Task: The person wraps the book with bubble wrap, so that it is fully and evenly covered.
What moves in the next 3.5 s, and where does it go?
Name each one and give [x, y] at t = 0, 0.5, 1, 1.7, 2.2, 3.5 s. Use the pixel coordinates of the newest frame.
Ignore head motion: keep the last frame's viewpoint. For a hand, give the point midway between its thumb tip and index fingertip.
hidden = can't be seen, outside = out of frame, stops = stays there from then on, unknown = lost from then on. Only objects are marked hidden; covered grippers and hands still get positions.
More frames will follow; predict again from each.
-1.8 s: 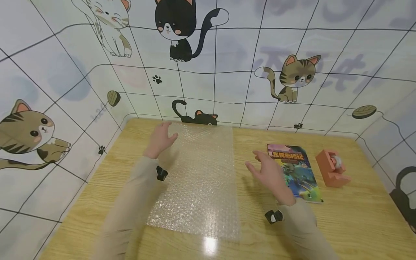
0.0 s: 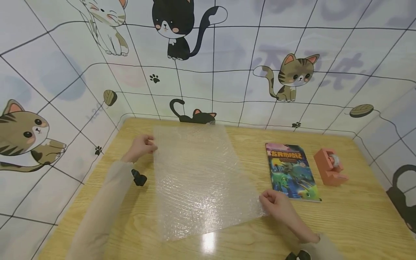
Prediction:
clear bubble wrap sheet: [200, 178] [210, 182] [216, 182] stops
left hand: [158, 143] [160, 157] [163, 166] [176, 142] [229, 143] [277, 154]
right hand: [262, 199] [279, 190] [286, 184] [309, 184] [322, 187] [313, 184]

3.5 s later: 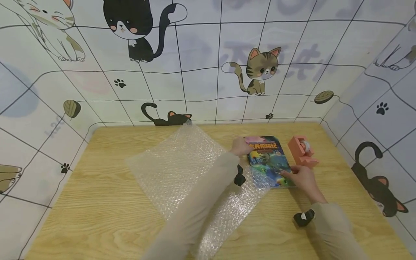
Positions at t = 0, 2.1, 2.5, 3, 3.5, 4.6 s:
colorful paperback book: [270, 161] [281, 153] [279, 148] [259, 143] [229, 144] [197, 172]
left hand: [254, 147] [263, 134] [259, 128] [239, 124] [209, 126] [177, 156]
right hand: [289, 172] [302, 163] [304, 158] [285, 153] [255, 152] [221, 177]

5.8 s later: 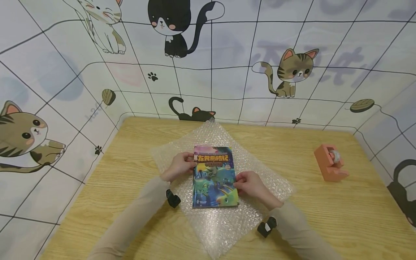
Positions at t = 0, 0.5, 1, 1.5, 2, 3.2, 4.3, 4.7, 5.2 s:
left hand: [199, 161] [198, 163] [201, 173] unknown
right hand: [237, 184] [237, 184] [235, 189] [224, 230] [219, 249] [222, 184] [221, 178] [222, 158] [226, 133]

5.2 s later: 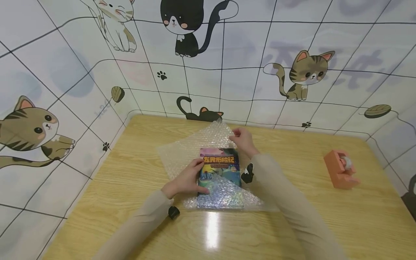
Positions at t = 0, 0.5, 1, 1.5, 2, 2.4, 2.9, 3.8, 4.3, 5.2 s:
right hand: [234, 135] [234, 133] [233, 136] [234, 149] [235, 160] [234, 162] [238, 162] [286, 179] [290, 183] [239, 167]

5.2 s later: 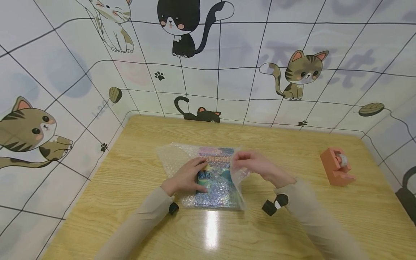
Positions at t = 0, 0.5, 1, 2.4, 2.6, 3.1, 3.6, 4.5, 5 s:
right hand: [236, 165] [217, 170] [214, 175] [226, 180] [225, 180] unknown

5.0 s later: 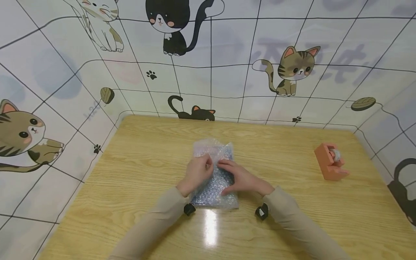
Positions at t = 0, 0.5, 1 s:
left hand: [214, 165] [219, 177] [220, 178]
right hand: [222, 180] [228, 174] [230, 175]

